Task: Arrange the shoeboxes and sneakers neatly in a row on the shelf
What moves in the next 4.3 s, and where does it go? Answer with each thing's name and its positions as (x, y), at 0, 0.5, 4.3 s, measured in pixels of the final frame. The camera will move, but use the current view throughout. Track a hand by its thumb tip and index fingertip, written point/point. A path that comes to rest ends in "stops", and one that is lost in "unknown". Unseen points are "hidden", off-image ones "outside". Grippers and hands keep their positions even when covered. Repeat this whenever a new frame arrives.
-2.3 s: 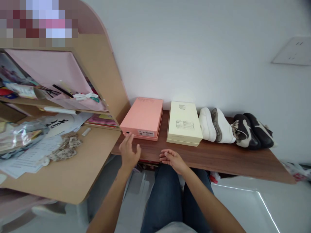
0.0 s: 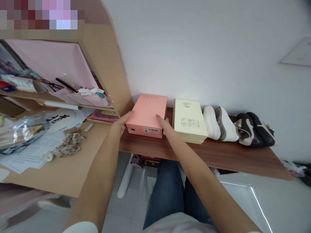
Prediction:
left hand: (135, 111)/(138, 115) (132, 115)/(136, 117) (124, 118)/(124, 116)
right hand: (156, 115)/(168, 119) (155, 118)/(161, 117) unknown

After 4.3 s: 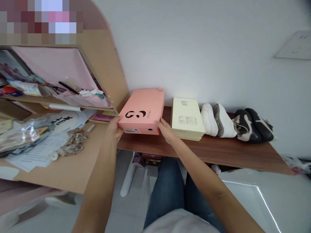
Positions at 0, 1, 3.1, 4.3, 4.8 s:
left hand: (123, 117)/(122, 115) (126, 121)/(127, 117) (170, 117)/(175, 119) (176, 113)/(179, 114) (177, 116)/(176, 111)

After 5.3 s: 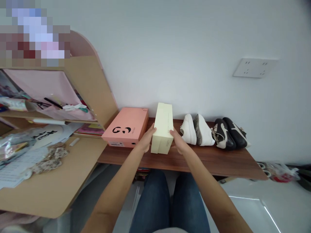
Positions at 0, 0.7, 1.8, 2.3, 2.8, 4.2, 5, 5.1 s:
white sneaker: (204, 131) (204, 131) (204, 131) (204, 131) (204, 131) (207, 131) (211, 128) (214, 128)
right hand: (170, 130)/(168, 126) (181, 132)/(179, 126) unknown

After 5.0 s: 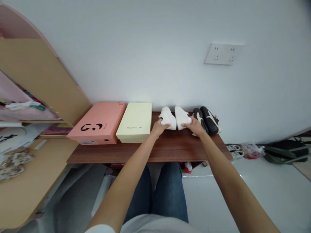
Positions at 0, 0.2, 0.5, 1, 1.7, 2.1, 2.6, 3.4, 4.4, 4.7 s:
white sneaker: (182, 118) (184, 118) (182, 119) (179, 121) (177, 121) stops
left hand: (170, 125)/(167, 122) (171, 123)/(169, 118) (172, 130)/(172, 126) (169, 134)/(171, 130) (168, 133)/(169, 127) (169, 133)/(169, 129) (186, 127)/(186, 121) (203, 136)/(198, 134) (201, 132)/(202, 128) (201, 132)/(201, 128)
right hand: (182, 126)/(185, 121) (183, 123)/(185, 120) (181, 133)/(181, 128) (180, 134)/(180, 130) (177, 134)/(177, 129) (177, 134)/(177, 130) (188, 123)/(188, 121) (210, 132)/(213, 129) (209, 133)/(208, 128) (208, 133)/(207, 129)

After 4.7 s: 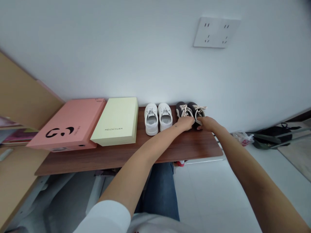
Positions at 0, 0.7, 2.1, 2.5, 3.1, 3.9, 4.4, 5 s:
pink shoebox: (70, 124) (70, 124) (71, 126) (46, 130) (73, 127) (77, 124) stops
left hand: (191, 129)/(192, 124) (183, 123)/(184, 115) (30, 142)/(40, 139) (31, 145)/outside (87, 152)/(97, 145) (103, 147)/(93, 137) (124, 135)/(94, 123) (133, 144)/(140, 137)
right hand: (199, 129)/(198, 124) (193, 121)/(192, 116) (55, 153)/(75, 135) (70, 177)/(75, 170) (107, 200)/(110, 200) (132, 134)/(138, 129) (129, 144)/(133, 135) (149, 131)/(153, 123)

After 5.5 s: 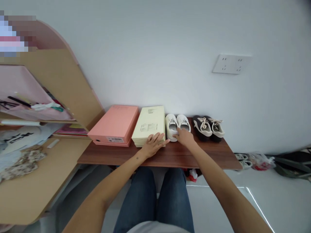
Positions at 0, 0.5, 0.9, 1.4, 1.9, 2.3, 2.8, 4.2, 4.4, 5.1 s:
white sneaker: (172, 127) (175, 129) (176, 127) (178, 125) stops
white sneaker: (184, 124) (189, 128) (189, 128) (192, 132) stops
black sneaker with cream stripe: (203, 127) (203, 127) (203, 127) (203, 127) (203, 127) (203, 124) (209, 124) (189, 128) stops
black sneaker with cream stripe: (216, 128) (216, 128) (216, 128) (216, 128) (216, 128) (220, 125) (219, 126) (196, 126) stops
left hand: (158, 145)/(169, 141) (162, 148)/(172, 141) (185, 139)/(182, 135) (174, 130)/(179, 132) (192, 138)/(188, 129) (214, 130)/(212, 130) (217, 136)/(205, 125) (112, 179)/(120, 172) (89, 168)/(94, 162) unknown
right hand: (173, 137)/(177, 133) (179, 140)/(182, 136) (188, 139)/(189, 138) (199, 135)/(200, 142) (211, 139)/(212, 139) (222, 131)/(226, 131) (224, 133)/(228, 133) (142, 174)/(140, 170) (130, 170)/(129, 164) (119, 135)/(130, 125)

